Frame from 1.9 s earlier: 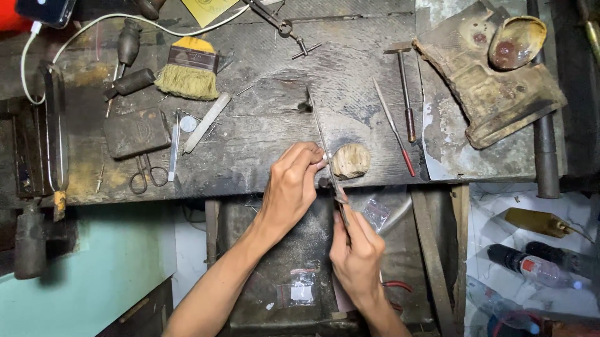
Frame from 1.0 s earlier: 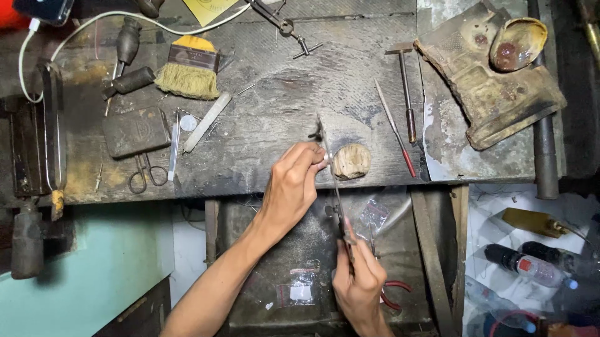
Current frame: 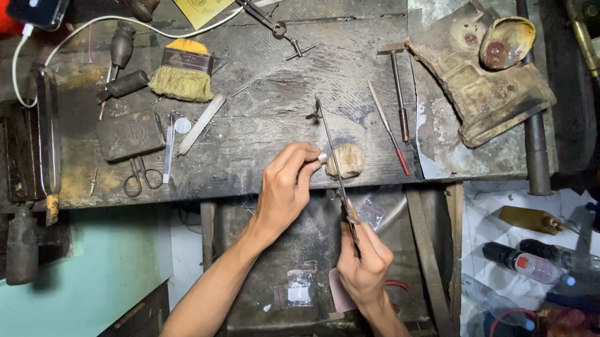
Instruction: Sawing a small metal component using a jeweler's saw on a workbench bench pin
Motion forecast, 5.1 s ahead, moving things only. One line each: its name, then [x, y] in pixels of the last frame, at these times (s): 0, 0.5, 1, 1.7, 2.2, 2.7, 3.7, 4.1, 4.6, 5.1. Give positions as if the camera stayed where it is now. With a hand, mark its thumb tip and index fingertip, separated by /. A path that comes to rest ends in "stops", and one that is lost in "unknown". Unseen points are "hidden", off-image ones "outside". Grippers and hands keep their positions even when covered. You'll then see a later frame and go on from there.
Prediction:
jeweler's saw: [341, 184] [336, 174] [330, 170] [335, 198] [330, 178] [336, 205] [331, 189] [331, 187] [336, 198] [329, 177]
right hand: [344, 226]/[346, 210] [340, 217]/[337, 208] [332, 212]/[329, 213] [339, 239]/[342, 219] [336, 221]/[338, 200] [345, 243]/[345, 224] [334, 229]/[336, 211] [335, 231]/[334, 219] [337, 238]/[336, 226] [333, 219]/[330, 208]

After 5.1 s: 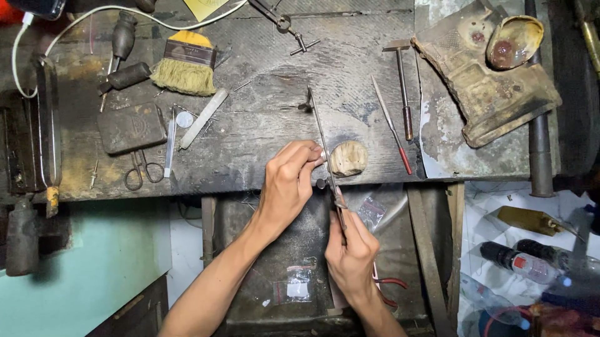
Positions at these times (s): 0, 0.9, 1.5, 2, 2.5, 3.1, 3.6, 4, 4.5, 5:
jeweler's saw: [332, 175] [334, 168] [337, 191] [333, 181] [332, 173] [342, 199] [338, 167] stops
right hand: [336, 217]/[333, 206] [340, 209]/[341, 188] [335, 234]/[334, 234] [337, 224]/[337, 205] [336, 219]/[335, 206] [343, 243]/[346, 225] [339, 209]/[336, 202] [336, 207]/[332, 200] [338, 213]/[335, 206] [337, 216]/[338, 202]

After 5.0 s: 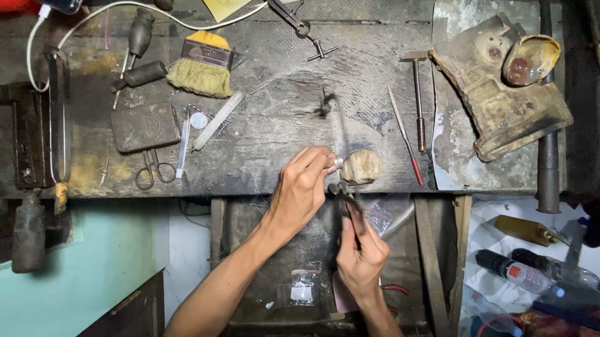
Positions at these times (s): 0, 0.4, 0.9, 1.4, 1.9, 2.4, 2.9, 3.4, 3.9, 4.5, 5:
jeweler's saw: [345, 175] [356, 204] [352, 185] [355, 206] [368, 205] [355, 179] [352, 175] [352, 190] [357, 197] [342, 188] [351, 205]
right hand: [346, 223]/[348, 209] [347, 245]/[351, 233] [346, 227]/[348, 212] [350, 251]/[349, 251] [359, 253]/[364, 236] [351, 222]/[353, 206] [348, 219]/[349, 204] [346, 232]/[346, 221] [351, 238]/[351, 222] [348, 231]/[351, 210] [349, 248]/[349, 238]

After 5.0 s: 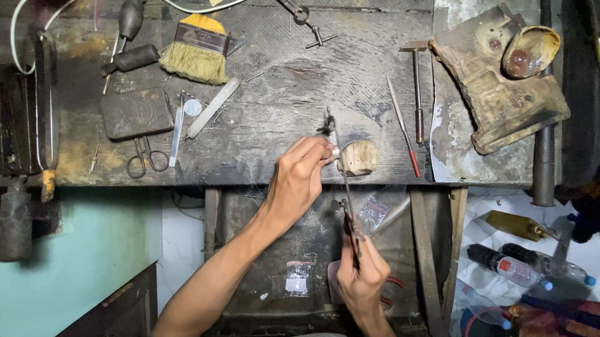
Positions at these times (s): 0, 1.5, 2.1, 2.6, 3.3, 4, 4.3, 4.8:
jeweler's saw: [348, 196] [327, 175] [344, 191] [341, 173] [349, 179] [354, 172] [356, 184] [351, 172]
right hand: [346, 239]/[346, 229] [342, 214]/[346, 194] [349, 237]/[351, 217] [345, 218]/[349, 198] [346, 224]/[348, 208] [352, 219]/[353, 197] [354, 230]/[355, 209] [349, 219]/[350, 200]

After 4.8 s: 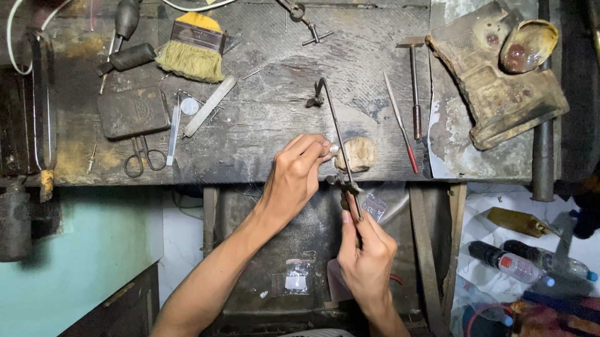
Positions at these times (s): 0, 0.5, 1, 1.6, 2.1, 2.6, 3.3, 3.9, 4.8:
jeweler's saw: [348, 168] [355, 192] [356, 188] [352, 169] [352, 184] [352, 182] [357, 182] [352, 172] [356, 192]
right hand: [347, 216]/[347, 197] [350, 237]/[352, 219] [350, 234]/[350, 218] [349, 216]/[349, 198] [346, 230]/[348, 211] [344, 226]/[346, 211] [351, 227]/[352, 211] [347, 218]/[349, 201] [352, 240]/[354, 219]

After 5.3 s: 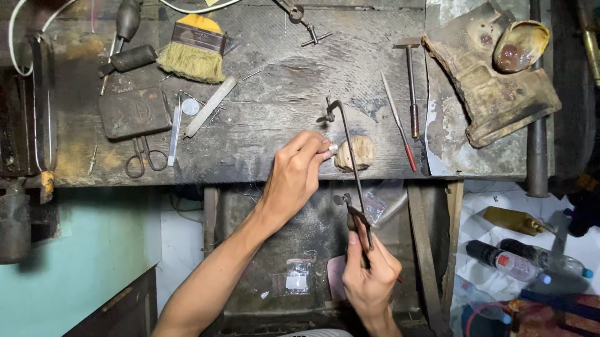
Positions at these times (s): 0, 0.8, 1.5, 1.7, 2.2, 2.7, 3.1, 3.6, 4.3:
jeweler's saw: [359, 191] [348, 171] [348, 165] [357, 195] [354, 173] [350, 171] [350, 180] [356, 194] [351, 175]
right hand: [353, 237]/[356, 222] [347, 215]/[348, 197] [344, 212]/[341, 204] [351, 240]/[354, 224] [350, 219]/[351, 201] [346, 218]/[348, 198] [345, 227]/[348, 209] [352, 238]/[354, 222] [347, 220]/[349, 203]

